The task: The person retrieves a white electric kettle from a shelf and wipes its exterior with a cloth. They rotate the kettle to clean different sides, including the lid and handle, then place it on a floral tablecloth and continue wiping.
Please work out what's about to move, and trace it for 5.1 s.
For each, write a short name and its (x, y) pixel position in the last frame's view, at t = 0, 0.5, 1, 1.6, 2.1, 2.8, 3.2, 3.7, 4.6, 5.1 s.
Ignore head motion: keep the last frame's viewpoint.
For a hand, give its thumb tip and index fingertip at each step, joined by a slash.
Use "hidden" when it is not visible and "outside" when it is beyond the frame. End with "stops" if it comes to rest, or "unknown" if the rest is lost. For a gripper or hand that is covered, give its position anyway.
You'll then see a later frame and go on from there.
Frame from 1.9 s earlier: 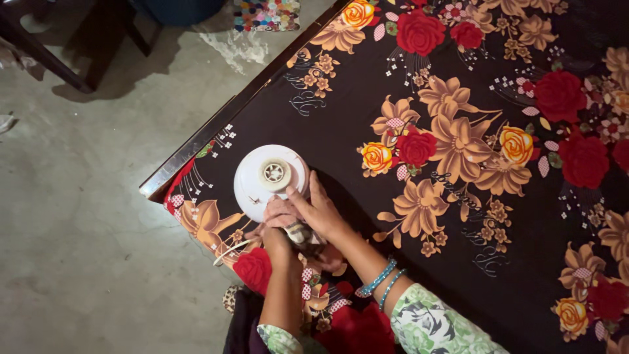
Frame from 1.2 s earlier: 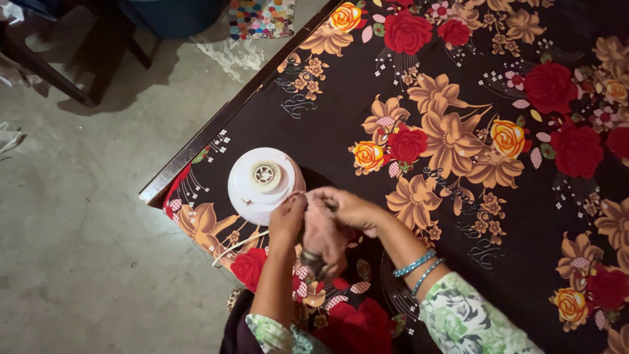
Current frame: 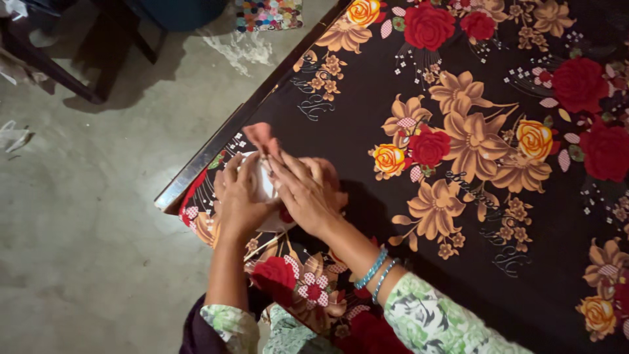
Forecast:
white appliance base with red knob: (260, 193) (249, 186) (252, 178) (251, 178) (252, 180) (253, 182) (246, 188) (244, 189) (271, 197) (280, 191)
pink striped cloth: (300, 172) (284, 161) (265, 167) (272, 167) (296, 191) (335, 222) (312, 211) (315, 212) (339, 241) (338, 253)
left hand: (284, 201)/(256, 156) (250, 192)/(216, 151) (246, 177)/(215, 142) (246, 171)/(214, 143) (253, 172)/(215, 146) (256, 178)/(216, 147) (244, 193)/(205, 159) (241, 199)/(199, 163) (296, 219)/(280, 170) (307, 214)/(288, 164)
right hand: (278, 186)/(271, 159) (276, 168)/(271, 153) (255, 209)/(247, 174) (259, 194)/(250, 167) (282, 158)/(281, 150) (327, 180)/(324, 187) (293, 176)/(282, 155) (293, 176)/(285, 172) (319, 199)/(315, 207) (320, 211)/(316, 220)

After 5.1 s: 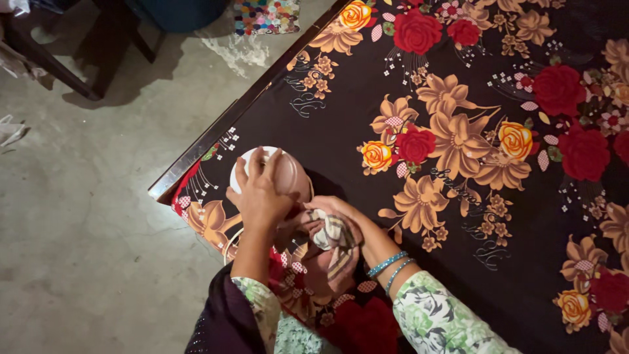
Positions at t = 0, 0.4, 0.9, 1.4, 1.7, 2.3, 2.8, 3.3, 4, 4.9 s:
pink striped cloth: (329, 246) (325, 256) (318, 252) (316, 250) (317, 256) (284, 238) (310, 209) (310, 246) (308, 195) (277, 180)
white power cord with plug: (231, 244) (231, 244) (231, 244) (230, 241) (233, 234) (233, 235) (249, 241) (229, 217) (213, 194) (224, 166)
left hand: (298, 203)/(281, 154) (302, 197)/(277, 149) (255, 206)/(233, 192) (284, 221)/(295, 213) (285, 223)/(291, 213) (275, 219)/(287, 212) (263, 230)/(268, 228) (235, 205)/(245, 208) (208, 187)/(216, 189) (230, 178)/(232, 167)
right hand: (312, 204)/(308, 212) (309, 211)/(299, 217) (308, 207)/(294, 220) (309, 207)/(299, 220) (304, 208)/(297, 220) (255, 210)/(297, 151) (278, 183)/(312, 146) (287, 218)/(305, 159) (288, 160)/(294, 161) (243, 154)/(230, 143)

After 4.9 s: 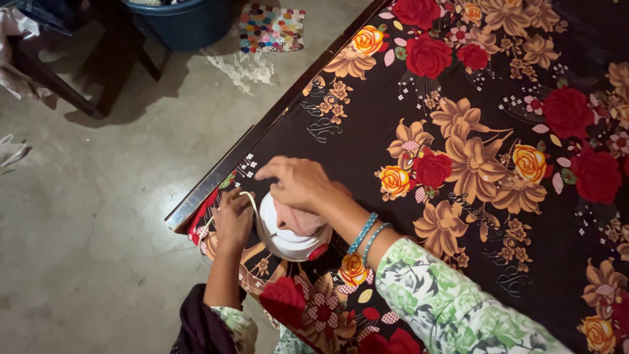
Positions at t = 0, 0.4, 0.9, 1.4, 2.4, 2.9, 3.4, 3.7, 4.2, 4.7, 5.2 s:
pink striped cloth: (307, 212) (312, 203) (313, 197) (314, 196) (306, 270) (320, 267) (332, 267) (332, 229) (331, 220) (339, 230) (341, 239)
white power cord with plug: (248, 196) (245, 202) (247, 201) (242, 208) (260, 222) (275, 217) (278, 210) (280, 189) (286, 183) (292, 183) (295, 184)
left hand: (251, 206)/(252, 195) (243, 204)/(235, 204) (245, 201)/(241, 202) (234, 214)/(236, 236) (242, 203)/(251, 196) (255, 196)/(262, 200) (255, 203)/(256, 205) (264, 207)/(253, 205) (267, 205)/(256, 207) (260, 198)/(259, 197) (260, 202)/(259, 200)
right hand: (272, 187)/(258, 176) (259, 211)/(254, 201) (262, 208)/(259, 200) (259, 211)/(261, 201) (271, 235)/(262, 229) (286, 232)/(285, 233) (301, 226)/(296, 228) (313, 186)/(314, 186) (316, 177)/(317, 176) (315, 188)/(322, 188) (328, 199)/(323, 192)

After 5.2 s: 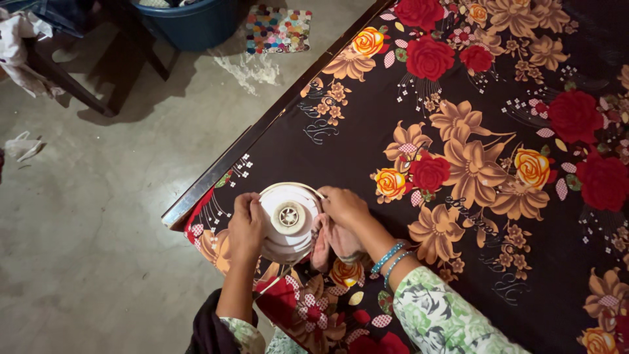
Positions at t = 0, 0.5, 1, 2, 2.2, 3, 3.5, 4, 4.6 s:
pink striped cloth: (336, 241) (338, 255) (338, 271) (337, 278) (336, 277) (333, 266) (319, 223) (313, 211) (310, 215)
white power cord with plug: (289, 184) (285, 181) (284, 273) (259, 277) (260, 275) (224, 227) (222, 220) (216, 217) (203, 195)
left hand: (254, 201)/(254, 199) (288, 249)/(283, 250) (265, 282)/(263, 280) (246, 275)/(237, 264) (247, 273)/(235, 263) (245, 239)/(241, 235) (247, 243)/(242, 232) (244, 238)/(242, 220) (223, 197)/(210, 189)
right hand: (324, 200)/(319, 192) (331, 210)/(333, 200) (331, 230)/(334, 214) (326, 246)/(319, 228) (327, 245)/(323, 227) (323, 208)/(319, 195) (248, 209)/(236, 198) (238, 214)/(240, 213) (241, 208)/(247, 206)

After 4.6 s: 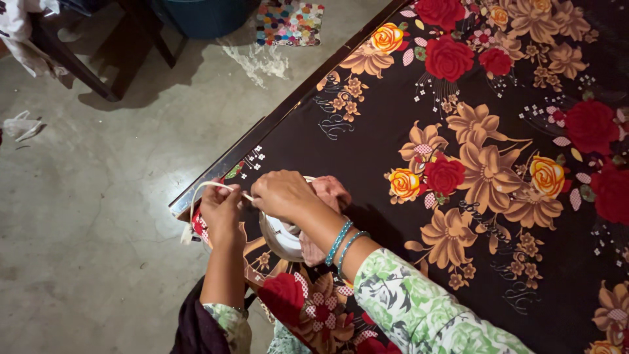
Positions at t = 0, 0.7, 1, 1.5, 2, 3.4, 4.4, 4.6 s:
pink striped cloth: (326, 211) (321, 225) (338, 216) (372, 225) (377, 253) (374, 299) (384, 317) (388, 323)
white power cord with plug: (218, 185) (249, 140) (291, 132) (323, 157) (335, 170) (334, 211) (335, 230) (331, 230)
left hand: (237, 188)/(223, 180) (269, 183)/(277, 160) (273, 185)/(289, 167) (270, 183)/(270, 177) (265, 197)/(274, 180) (306, 195)/(295, 179) (339, 246)/(335, 237) (340, 251)/(331, 240)
right hand: (257, 200)/(262, 198) (286, 170)/(274, 136) (315, 165)/(304, 159) (324, 180)/(330, 179) (336, 189)/(340, 194) (337, 217)/(341, 227) (331, 225)/(331, 242) (331, 227)/(326, 244)

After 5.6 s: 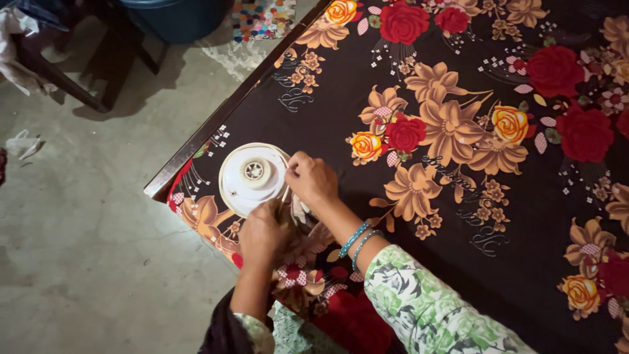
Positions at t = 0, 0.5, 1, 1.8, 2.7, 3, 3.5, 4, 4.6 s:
pink striped cloth: (308, 232) (274, 230) (274, 230) (274, 230) (274, 230) (274, 230) (274, 230) (274, 230) (290, 208)
white power cord with plug: (285, 192) (270, 200) (238, 213) (219, 181) (218, 170) (218, 166) (219, 155) (216, 161) (218, 162)
left hand: (285, 211)/(279, 207) (253, 215)/(243, 202) (252, 211)/(225, 208) (233, 179)/(200, 173) (240, 184)/(225, 175) (239, 179)/(222, 167) (234, 168)/(224, 170) (238, 169)/(219, 168) (241, 169)/(199, 169)
right hand: (288, 168)/(291, 163) (291, 174)/(292, 166) (293, 175)/(296, 167) (284, 180)/(289, 172) (263, 185)/(282, 164) (267, 183)/(283, 163) (272, 180)/(284, 169) (278, 183)/(284, 171) (299, 157)/(297, 160)

